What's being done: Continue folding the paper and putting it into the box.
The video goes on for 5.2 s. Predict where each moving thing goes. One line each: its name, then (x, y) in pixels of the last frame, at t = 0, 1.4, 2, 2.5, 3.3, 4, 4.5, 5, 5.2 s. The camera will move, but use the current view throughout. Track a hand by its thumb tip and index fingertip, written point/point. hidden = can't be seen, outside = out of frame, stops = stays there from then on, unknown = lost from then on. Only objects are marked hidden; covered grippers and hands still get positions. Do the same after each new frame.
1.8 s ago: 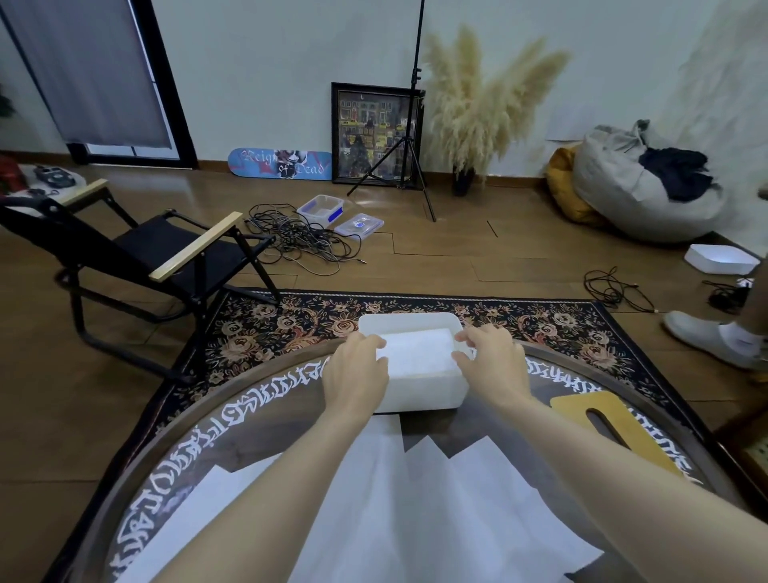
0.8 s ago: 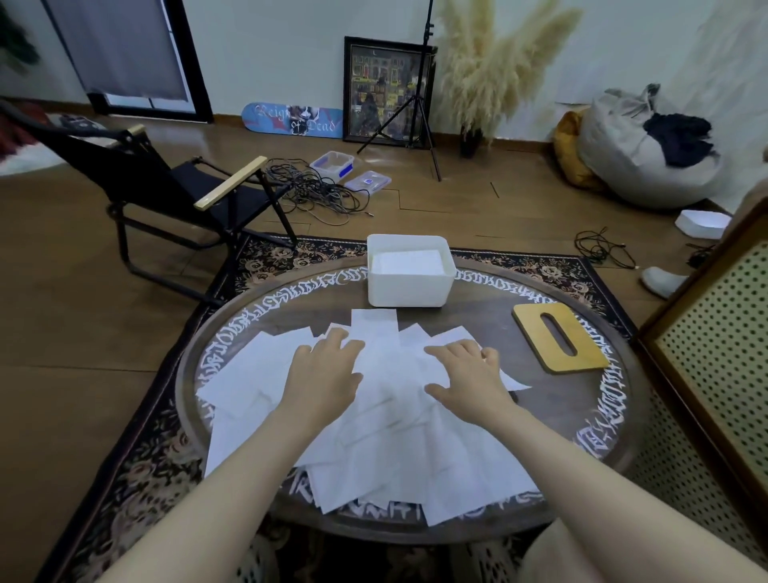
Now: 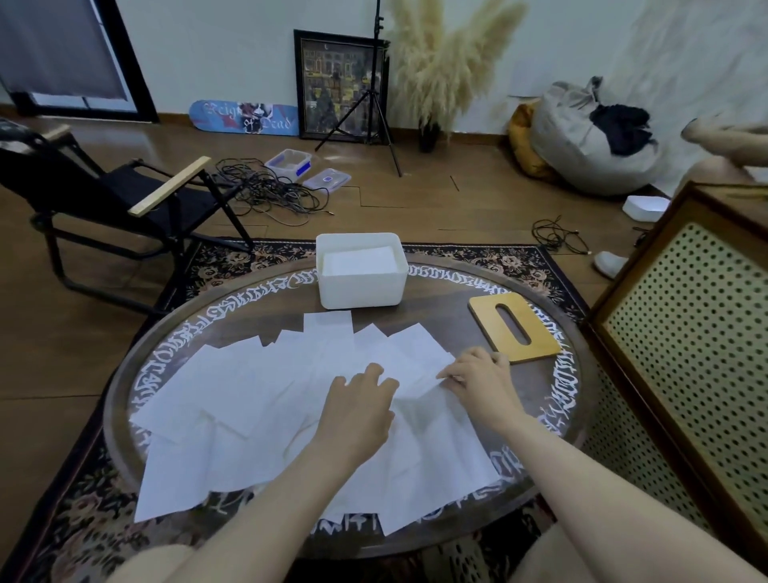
white paper sheet: (430, 379) (327, 404) (350, 435) (347, 458) (348, 416) (322, 413) (328, 416) stops
left hand: (391, 399)/(394, 372) (310, 392)/(314, 377) (286, 403)/(321, 385) (349, 428)/(341, 445) (335, 406)/(340, 398) (309, 405)/(315, 392) (315, 407)/(322, 395) (316, 406)/(323, 394) (318, 406)/(328, 392)
right hand: (442, 372)/(435, 369) (363, 392)/(356, 381) (399, 401)/(382, 410) (375, 379)/(370, 393) (364, 405)/(372, 409) (435, 430)/(439, 398) (415, 452)/(436, 447) (439, 438)/(471, 427) (446, 430)/(474, 424)

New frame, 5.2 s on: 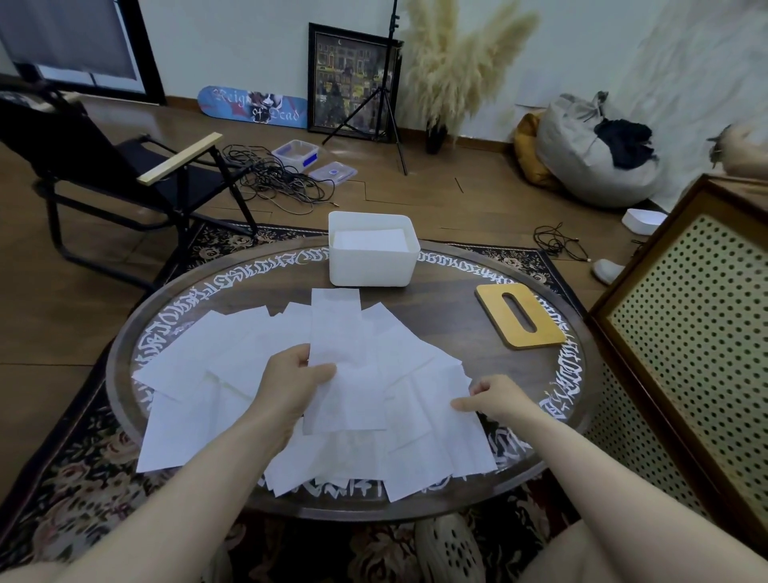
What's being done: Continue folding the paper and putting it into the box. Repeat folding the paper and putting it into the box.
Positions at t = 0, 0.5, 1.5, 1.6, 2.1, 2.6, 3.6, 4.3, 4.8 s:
white paper sheet: (344, 375) (337, 367) (293, 353) (294, 353) (306, 359) (313, 360) (318, 366) (349, 364) (345, 368)
white paper sheet: (456, 421) (465, 398) (404, 387) (402, 392) (400, 395) (405, 381) (363, 366) (358, 358) (346, 367)
left hand: (331, 366)/(341, 352) (323, 361)/(332, 349) (274, 350)/(284, 337) (276, 349)/(285, 337) (289, 354)/(298, 342) (295, 360)/(306, 346) (330, 347)/(341, 344) (321, 348)/(347, 342) (313, 336)/(341, 347)
right hand: (453, 406)/(482, 399) (476, 342)/(479, 343) (412, 355)/(411, 356) (409, 368)/(415, 363) (409, 410)/(427, 392) (419, 372)/(426, 370) (377, 357)/(385, 353) (375, 350)/(381, 352) (355, 361)/(361, 369)

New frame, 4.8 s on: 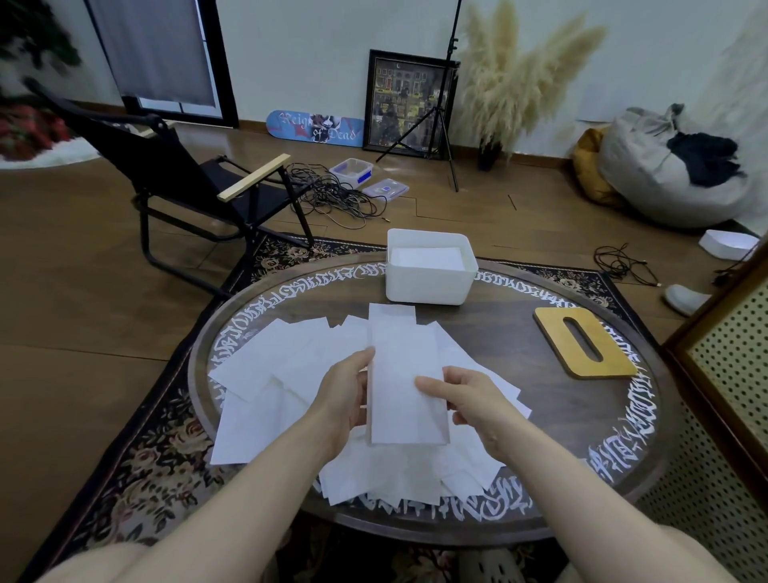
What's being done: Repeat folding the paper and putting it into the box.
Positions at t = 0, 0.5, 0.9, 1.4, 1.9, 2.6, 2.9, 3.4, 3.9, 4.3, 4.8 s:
white paper sheet: (404, 385) (355, 367) (328, 378) (317, 379) (323, 377) (375, 375) (382, 378) (382, 380) (407, 378) (406, 378) (413, 421)
white paper sheet: (408, 385) (355, 367) (328, 378) (317, 379) (323, 377) (375, 375) (382, 378) (382, 380) hidden hidden hidden
white paper sheet: hidden hidden (399, 384) (381, 380) (396, 379) (452, 416) (452, 415) (445, 342) (410, 362) (409, 367) (413, 421)
left hand: (376, 351)/(402, 363) (340, 364)/(342, 350) (309, 372)/(312, 362) (297, 372)/(301, 362) (304, 370)/(310, 362) (356, 376)/(363, 366) (362, 375)/(371, 366) (363, 375)/(370, 374) (381, 356)/(392, 364) (385, 349)/(395, 355) (400, 411)/(415, 410)
right hand: (415, 378)/(419, 386) (431, 378)/(431, 378) (439, 398)/(441, 386) (388, 384)/(399, 376) (424, 378)/(422, 381) (479, 437)/(487, 427) (469, 398)/(473, 404) (477, 355)/(478, 357) (443, 377)/(443, 376) (438, 379)/(440, 377) (425, 412)/(424, 370)

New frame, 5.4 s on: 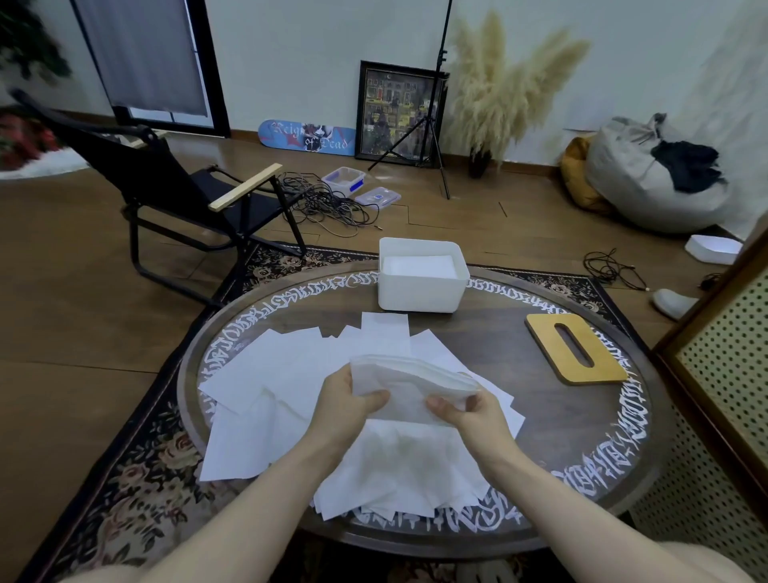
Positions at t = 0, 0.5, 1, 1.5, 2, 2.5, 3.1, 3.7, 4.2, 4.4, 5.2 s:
white paper sheet: (410, 389) (413, 405) (410, 420) (423, 371) (427, 292) (428, 249) (425, 258) (426, 266) stops
white paper sheet: (410, 389) (413, 405) (410, 420) (423, 371) (427, 292) (428, 249) (425, 258) (426, 266) stops
left hand: (385, 396)/(389, 374) (387, 410)/(393, 392) (372, 426)/(386, 406) (382, 377)/(382, 372) (384, 299)/(391, 289) (390, 245)/(390, 237) (384, 250)/(386, 244) (392, 248)/(394, 241) (406, 274)/(405, 256) (402, 288)/(403, 271) (374, 401)/(379, 379)
right hand: (425, 401)/(430, 385) (428, 407)/(441, 401) (434, 428)/(434, 410) (455, 385)/(460, 382) (458, 296)/(463, 296) (460, 256)/(462, 255) (464, 257)/(459, 254) (464, 261)/(457, 247) (458, 281)/(448, 260) (459, 293)/(449, 272) (446, 422)/(444, 384)

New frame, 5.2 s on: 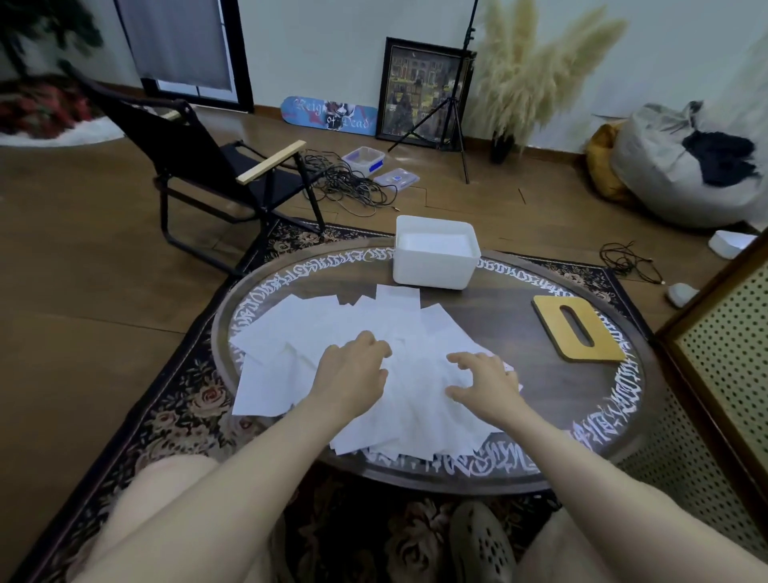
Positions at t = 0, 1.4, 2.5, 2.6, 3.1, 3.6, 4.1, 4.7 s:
white paper sheet: (430, 403) (437, 395) (372, 360) (364, 360) (368, 363) (371, 362) (365, 366) (370, 376)
white paper sheet: hidden hidden (439, 375) (439, 375) (438, 373) (435, 359) (407, 354) (406, 358)
left hand: (385, 358)/(390, 341) (391, 383)/(389, 370) (353, 354)/(363, 350) (345, 356)/(357, 352) (348, 360)/(361, 356) (349, 365)/(363, 358) (367, 360)/(376, 357) (380, 354)/(392, 352)
right hand: (448, 383)/(448, 351) (456, 382)/(455, 391) (463, 372)/(456, 361) (475, 379)/(469, 367) (458, 383)/(465, 379) (455, 368)/(459, 371) (429, 366)/(433, 369) (426, 365)/(432, 371)

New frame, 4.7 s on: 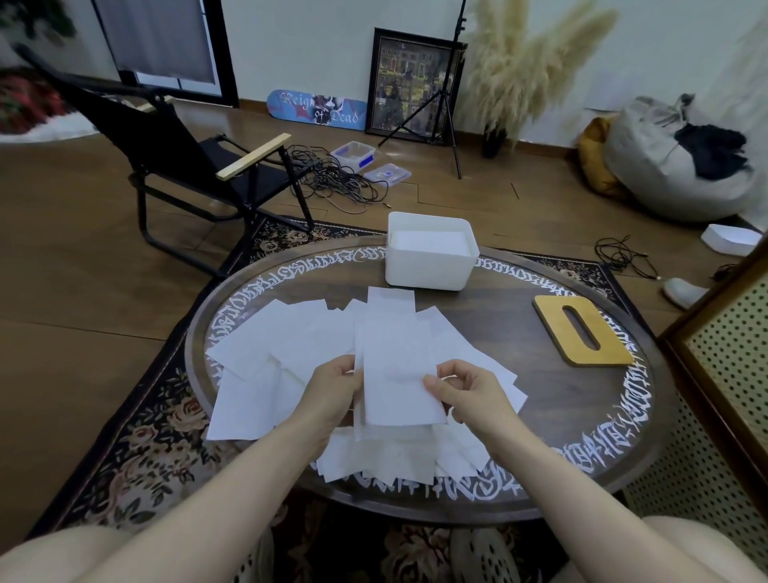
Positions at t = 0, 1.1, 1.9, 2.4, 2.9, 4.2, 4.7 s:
white paper sheet: (362, 391) (384, 379) (362, 373) (363, 374) (384, 372) (377, 370) (390, 364)
white paper sheet: (402, 370) (386, 376) (361, 371) (363, 372) (383, 370) (377, 368) (390, 362)
white paper sheet: hidden hidden (461, 417) (455, 408) (476, 397) (483, 356) (470, 334)
left hand: (373, 366)/(386, 364) (360, 382)/(373, 368) (339, 375)/(352, 366) (342, 378)/(355, 370) (359, 378)/(373, 368) (351, 373)/(366, 363) (365, 365)/(375, 368)
right hand: (424, 377)/(432, 385) (423, 398)/(427, 395) (458, 418)/(470, 410) (461, 410)/(472, 413) (508, 389)/(508, 392) (503, 352)/(500, 359) (489, 337)/(484, 338)

